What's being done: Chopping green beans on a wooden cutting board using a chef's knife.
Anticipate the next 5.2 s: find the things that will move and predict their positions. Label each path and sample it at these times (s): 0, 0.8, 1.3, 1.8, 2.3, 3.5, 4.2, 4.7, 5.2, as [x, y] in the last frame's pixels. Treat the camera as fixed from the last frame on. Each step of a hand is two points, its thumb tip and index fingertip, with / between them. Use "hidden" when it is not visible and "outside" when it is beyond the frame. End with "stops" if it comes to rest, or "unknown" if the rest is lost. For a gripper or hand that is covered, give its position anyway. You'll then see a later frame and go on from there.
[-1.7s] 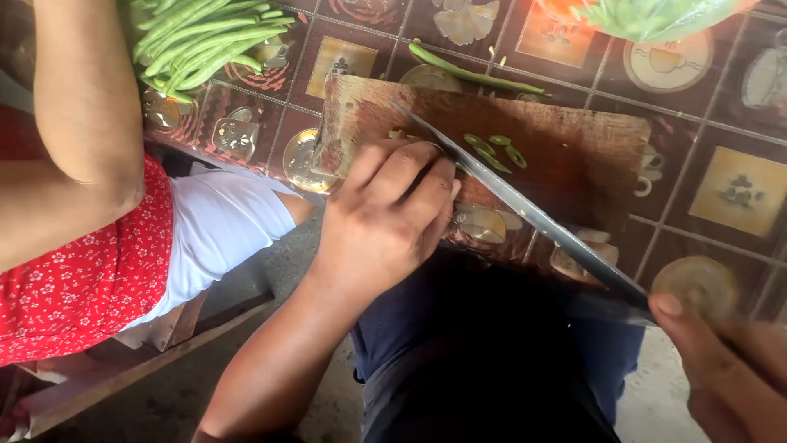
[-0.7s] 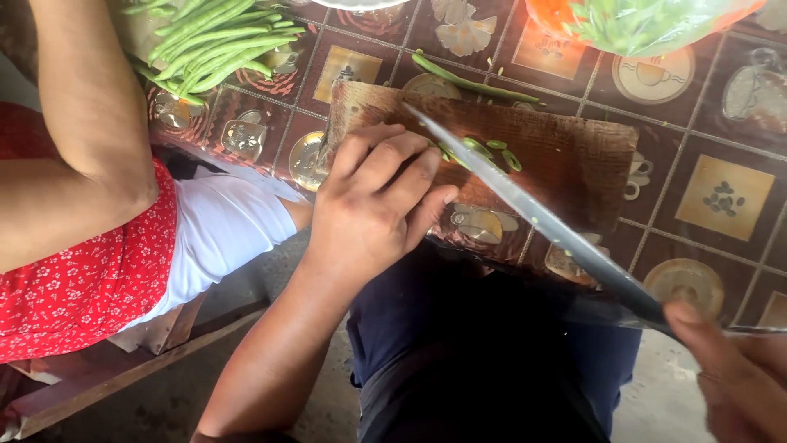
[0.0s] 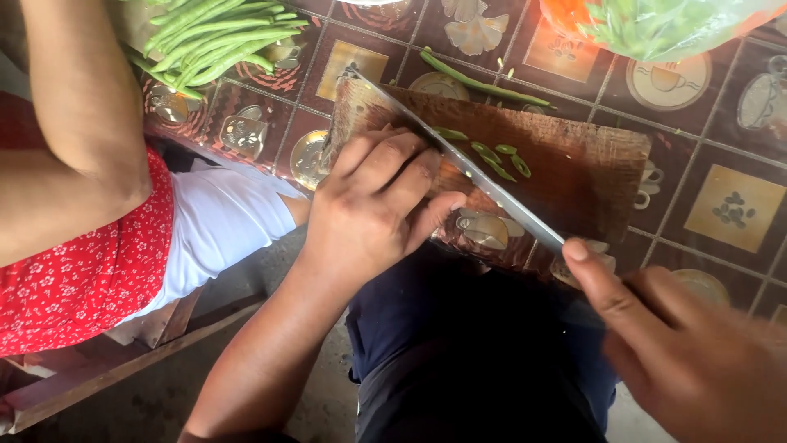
chef's knife: [504, 201] [569, 231] [521, 199] [588, 222] [572, 214] hidden hidden [688, 178] [749, 169]
left hand: [461, 191]/[435, 157] [451, 195]/[412, 151] [450, 191]/[409, 148] [443, 192]/[403, 149] [445, 194]/[402, 152] [449, 192]/[405, 148] [427, 157]/[449, 128] [460, 147]/[519, 104] [502, 265]/[522, 231]
right hand: [641, 337]/[595, 270] [710, 362]/[686, 308] [655, 329]/[615, 252] [693, 328]/[660, 260] [717, 329]/[686, 273] unknown

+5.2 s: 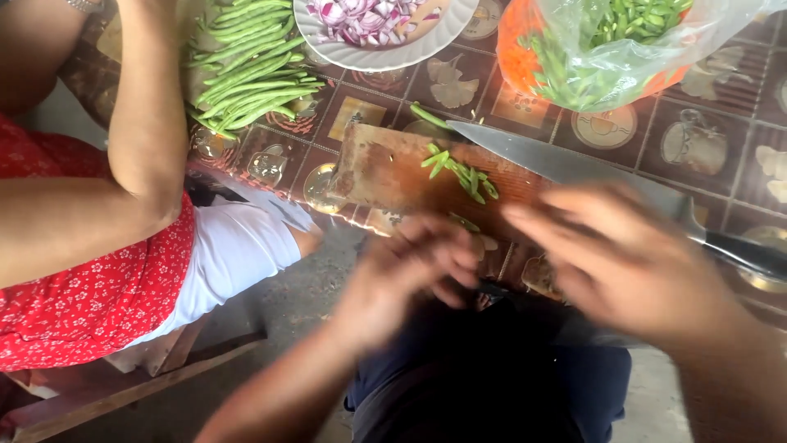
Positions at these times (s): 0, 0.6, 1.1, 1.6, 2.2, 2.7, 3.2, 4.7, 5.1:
handful of sliced green beans: [464, 174] hidden hidden [467, 268] [467, 264] [501, 208] hidden hidden hidden
single green bean: [430, 118] [430, 118] [430, 118] [430, 118] [430, 118] [430, 118] hidden [472, 196] [453, 186]
left hand: [442, 249]/[460, 227] [413, 205]/[481, 228] [420, 219]/[473, 232] [429, 234]/[474, 238] [441, 241]/[477, 233] [484, 176]/[529, 163] unknown
right hand: [559, 260]/[517, 210] [485, 233]/[448, 198] [480, 289]/[433, 271] [498, 226]/[463, 200] [504, 242]/[475, 207] [585, 221]/[590, 192] [651, 196]/[655, 181] [526, 218]/[536, 179] [495, 199]/[501, 187]

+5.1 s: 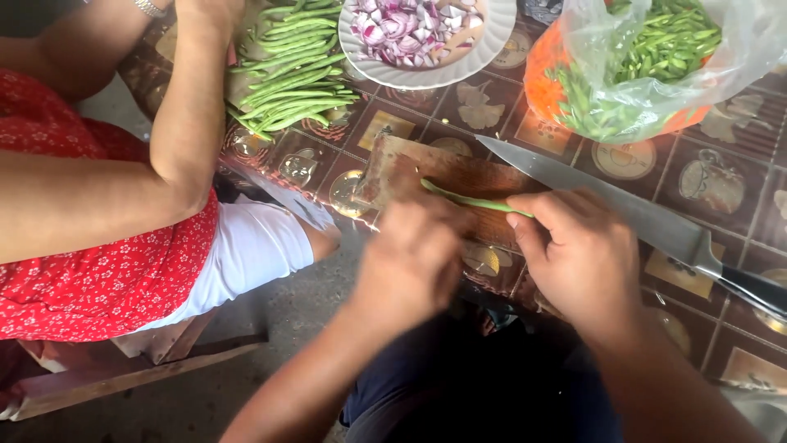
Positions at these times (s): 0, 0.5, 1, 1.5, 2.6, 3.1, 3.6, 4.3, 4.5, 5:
chef's knife: [639, 218] [639, 218] [639, 218] [613, 220] [443, 310] [362, 337] [352, 336] [339, 346] [327, 360] [469, 297]
single green bean: [473, 201] [478, 199] [477, 206] [465, 207] [402, 205] stops
left hand: [453, 243]/[464, 215] [414, 209]/[407, 161] [457, 251]/[471, 212] [478, 268]/[497, 215] [320, 356]/[278, 299] [298, 407]/[273, 352] [282, 365]/[288, 357] [251, 426]/[237, 393] outside [362, 333]/[381, 300]
right hand: [512, 213]/[518, 202] [519, 214]/[521, 200] [509, 216]/[521, 212] [687, 284]/[701, 255] [536, 327]/[502, 295] [424, 329]/[399, 310] [411, 335]/[386, 316] [395, 361]/[370, 349] [399, 372]/[377, 355] [584, 384]/[556, 336]

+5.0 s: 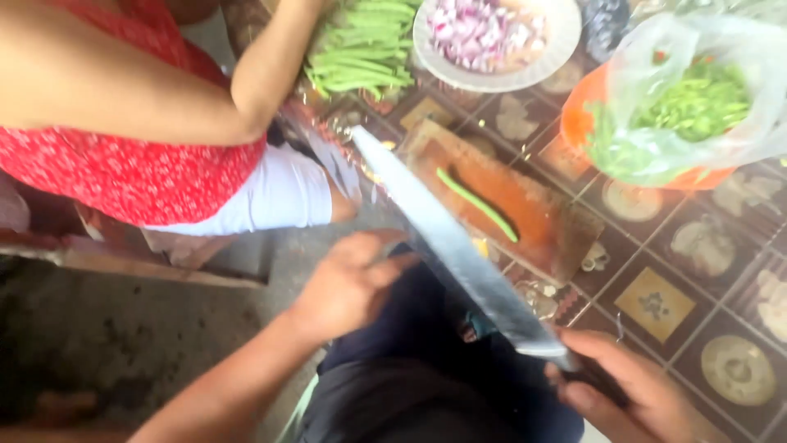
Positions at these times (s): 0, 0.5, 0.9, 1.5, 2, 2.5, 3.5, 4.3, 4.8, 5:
chef's knife: [486, 283] [589, 263] [566, 271] [536, 276] [532, 287] [528, 335] [521, 288] [531, 307] [519, 269] [514, 271]
single green bean: [477, 203] [483, 216] [479, 224] [476, 214] [476, 211] [468, 208] [471, 209] [473, 208] [470, 206] [467, 202]
left hand: [378, 282]/[407, 257] [467, 272]/[503, 231] [473, 281]/[512, 248] [486, 281]/[520, 249] [491, 271]/[519, 242] [486, 266]/[513, 239] [489, 263]/[507, 235] stops
right hand: [574, 392]/[561, 342] [629, 387]/[636, 330] [608, 384]/[615, 325] [591, 392]/[584, 325] [609, 421]/[585, 348] outside/[599, 415] [602, 425]/[587, 354] [616, 437]/[593, 373] [589, 402]/[574, 326] [592, 411]/[572, 334]

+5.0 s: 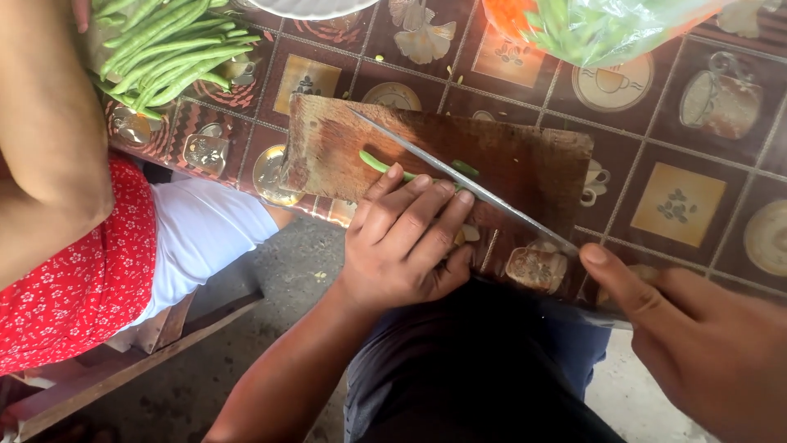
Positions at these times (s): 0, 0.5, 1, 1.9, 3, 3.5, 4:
chef's knife: [507, 208] [460, 180] [551, 214] hidden [479, 178] [576, 199] [540, 212]
single green bean: [409, 176] [405, 171] [388, 165] [418, 175] [379, 168] [408, 177] [378, 160]
left hand: [464, 238]/[470, 198] [463, 231]/[467, 191] [465, 234]/[462, 188] [472, 248]/[457, 194] [461, 249]/[447, 193] [463, 248]/[440, 192] [467, 246]/[440, 188]
right hand: [639, 325]/[595, 259] [593, 307]/[539, 230] [685, 322]/[644, 265] unknown

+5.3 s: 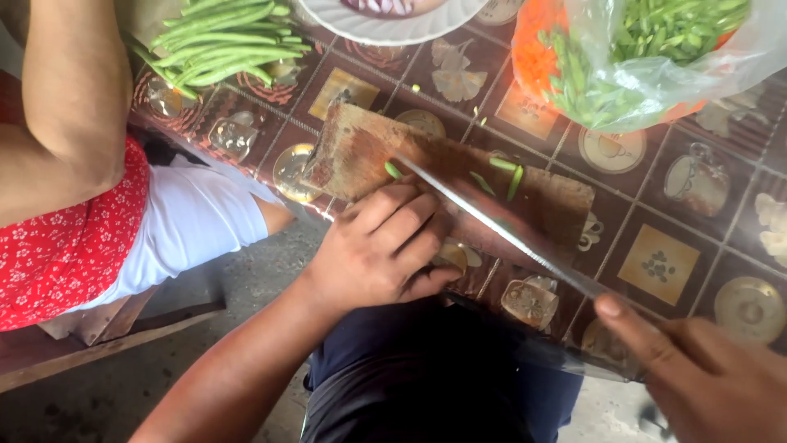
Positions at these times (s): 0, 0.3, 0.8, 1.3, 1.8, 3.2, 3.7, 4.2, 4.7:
chef's knife: [529, 250] [532, 250] [534, 264] [540, 258] [536, 248] [512, 232] [499, 248] [500, 252] [471, 213]
single green bean: [397, 174] [423, 188] [403, 176] [411, 178] [428, 188] [435, 189] [432, 188] [418, 177] [427, 185]
left hand: [454, 261]/[450, 213] [460, 264]/[452, 213] [457, 254]/[446, 208] [454, 252]/[450, 207] [463, 254]/[459, 210] [450, 239]/[451, 202] [449, 233]/[447, 198] [445, 226]/[440, 194] [433, 225]/[430, 193]
right hand: [656, 359]/[616, 308] [657, 364]/[617, 314] [643, 372]/[619, 317] [642, 356]/[617, 298] [646, 346]/[618, 290] [608, 343]/[580, 280] [608, 358]/[584, 297] [617, 358]/[590, 301] [571, 316]/[532, 251]

